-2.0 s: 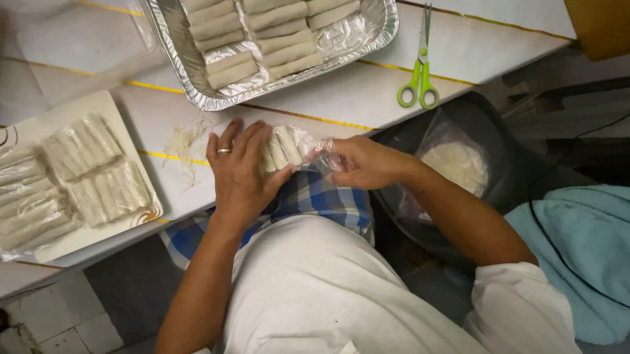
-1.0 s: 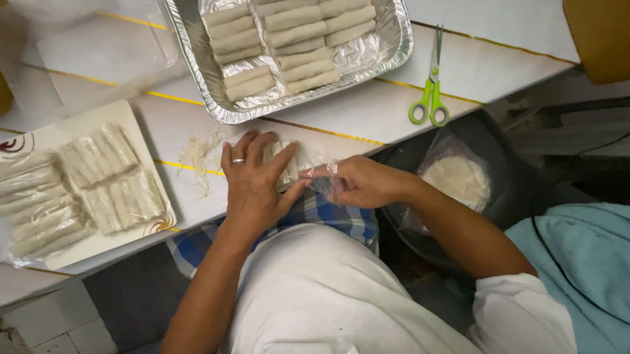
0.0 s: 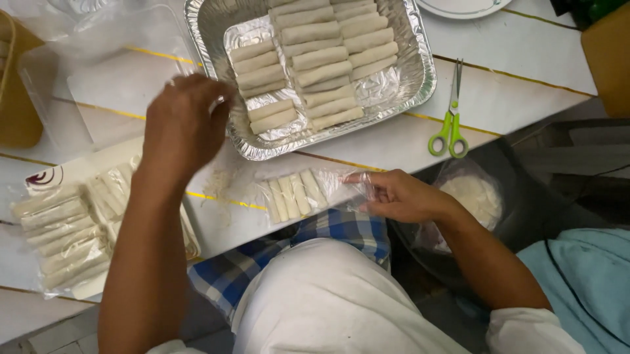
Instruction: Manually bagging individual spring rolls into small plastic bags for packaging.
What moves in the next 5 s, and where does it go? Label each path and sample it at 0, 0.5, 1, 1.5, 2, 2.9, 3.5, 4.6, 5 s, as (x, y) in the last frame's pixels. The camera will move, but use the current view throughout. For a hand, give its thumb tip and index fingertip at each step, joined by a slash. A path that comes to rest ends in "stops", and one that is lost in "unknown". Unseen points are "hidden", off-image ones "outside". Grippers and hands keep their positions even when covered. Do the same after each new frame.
left hand: (226, 108)/(231, 99) (257, 87)/(244, 82) (245, 74)/(250, 73) (247, 70)/(255, 64) (239, 58)/(247, 66) (244, 63)/(250, 59) (250, 63)/(250, 61) (255, 98)/(259, 102) (254, 98)/(260, 100)

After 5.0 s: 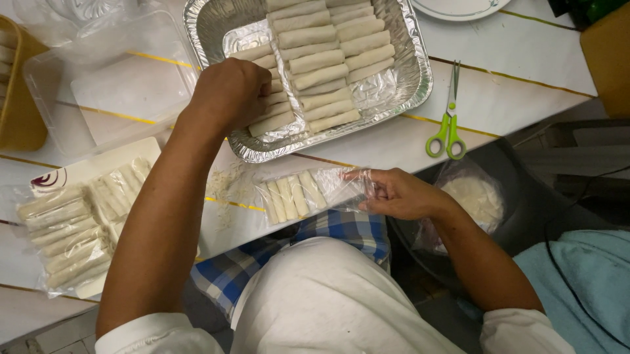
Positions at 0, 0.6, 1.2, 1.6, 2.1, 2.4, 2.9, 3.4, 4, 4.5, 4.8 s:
left hand: (251, 100)/(257, 102) (234, 70)/(240, 63) (208, 51)/(223, 47) (205, 52)/(221, 49) (210, 48)/(224, 45) (211, 41)/(224, 40) (217, 37)/(226, 37) (249, 53)/(241, 57) (244, 53)/(250, 51) (239, 38)/(249, 46) (239, 49)/(250, 46)

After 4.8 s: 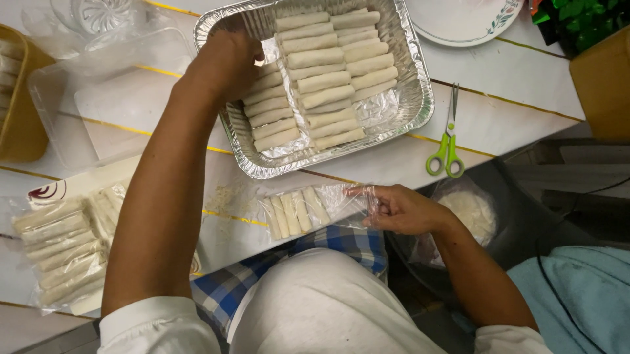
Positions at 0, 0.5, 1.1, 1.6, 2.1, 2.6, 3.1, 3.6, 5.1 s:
clear plastic bag of spring rolls: (316, 209) (315, 209) (315, 210) (318, 210) (321, 206) (345, 207) (317, 216) (317, 216) (320, 209)
pale uncooked spring roll: (268, 69) (270, 68) (263, 84) (264, 209) (271, 268) (378, 288) (446, 273) (458, 224) (451, 235)
left hand: (246, 67)/(257, 63) (250, 72)/(255, 70) (259, 54)/(246, 70) (228, 156)/(220, 136) (234, 210)/(222, 191) (328, 218)/(318, 197) (393, 216)/(372, 200) (379, 233)/(397, 222) (378, 216)/(360, 216)
right hand: (364, 224)/(345, 194) (364, 224)/(345, 193) (365, 225)/(346, 196) (378, 219)/(364, 189) (375, 216)/(368, 185) (395, 202)/(390, 188) (391, 233)/(398, 204) (425, 208)/(426, 190) (406, 212)/(402, 199)

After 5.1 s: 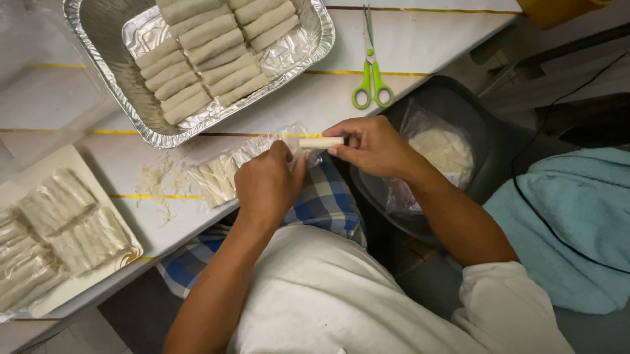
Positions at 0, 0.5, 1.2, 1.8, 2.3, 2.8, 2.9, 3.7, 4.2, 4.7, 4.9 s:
clear plastic bag of spring rolls: (242, 165) (239, 170) (228, 172) (224, 170) (222, 167) (223, 167) (225, 167) (231, 163) (227, 164) (237, 172) (235, 174)
pale uncooked spring roll: (321, 143) (316, 143) (314, 149) (299, 147) (296, 146) (299, 143) (301, 145) (298, 151) (283, 149) (273, 154) (269, 160)
left hand: (304, 160)/(286, 164) (296, 156)/(285, 160) (289, 163)/(283, 167) (283, 160)/(278, 166) (279, 155)/(275, 161) (283, 160)/(277, 165) (281, 158)/(278, 164) (282, 163)/(280, 166) (280, 158)/(276, 166) (288, 200)/(275, 197) (252, 201)/(241, 206)
right hand: (334, 150)/(328, 137) (331, 150)/(324, 138) (325, 156)/(319, 143) (307, 155)/(300, 140) (305, 154)/(297, 141) (307, 152)/(300, 138) (309, 154)/(302, 139) (310, 159)/(304, 143) (293, 158)/(284, 145) (285, 161)/(278, 145) (285, 168)/(277, 154)

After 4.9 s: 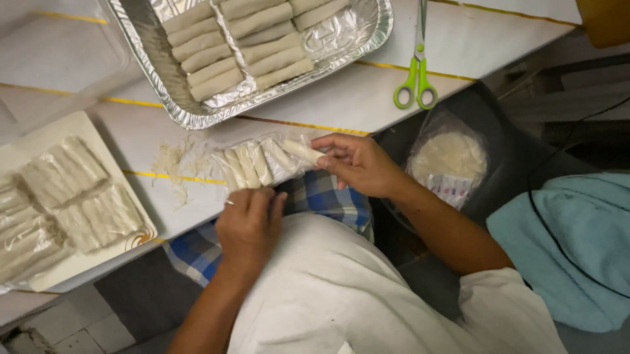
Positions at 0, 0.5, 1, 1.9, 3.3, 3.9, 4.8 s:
clear plastic bag of spring rolls: (266, 162) (253, 151) stops
pale uncooked spring roll: (303, 151) (297, 160) (294, 163) (285, 154) (293, 152) (296, 151) (288, 147)
left hand: (281, 194)/(270, 197) (246, 179)/(240, 187) (298, 185)/(291, 184) (291, 178)/(292, 177) (293, 188)/(279, 193) (295, 180)/(283, 177) (295, 170)/(288, 169)
right hand: (320, 162)/(311, 146) (316, 176)/(303, 153) (310, 181)/(303, 161) (302, 180)/(299, 152) (305, 170)/(309, 164) (314, 158)/(317, 150) (303, 166)/(305, 157)

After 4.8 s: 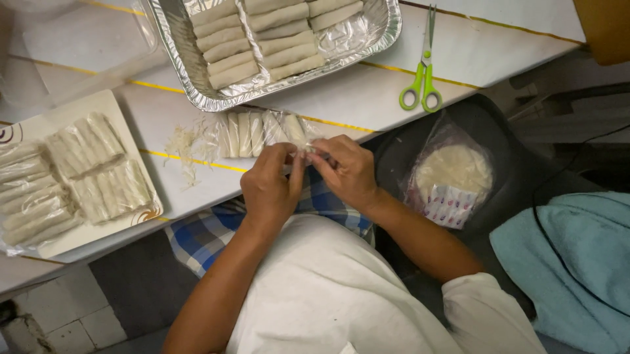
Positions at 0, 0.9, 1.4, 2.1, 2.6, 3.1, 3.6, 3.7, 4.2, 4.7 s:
clear plastic bag of spring rolls: (263, 134) (257, 135) (257, 136) (258, 134) (264, 135) (262, 140) (245, 148) (244, 144) (253, 146) (256, 150)
pale uncooked spring roll: (295, 132) (291, 138) (294, 142) (296, 140) (303, 149) (300, 150) (282, 159) (282, 157) (296, 163) (302, 166)
left hand: (300, 154)/(293, 152) (298, 171)/(297, 173) (307, 175)/(304, 177) (301, 170)/(299, 174) (291, 164)/(289, 170) (302, 181)/(298, 186) (263, 169)/(261, 174) (264, 164)/(261, 168) (284, 177)/(282, 183) (303, 194)/(299, 201)
right hand: (309, 153)/(311, 144) (299, 162)/(295, 157) (310, 169)/(314, 170) (302, 161)/(301, 154) (309, 164)/(312, 159) (305, 169)/(314, 164) (289, 161)/(293, 158) (299, 153)/(294, 151) (313, 170)/(310, 165) (314, 172)/(306, 163)

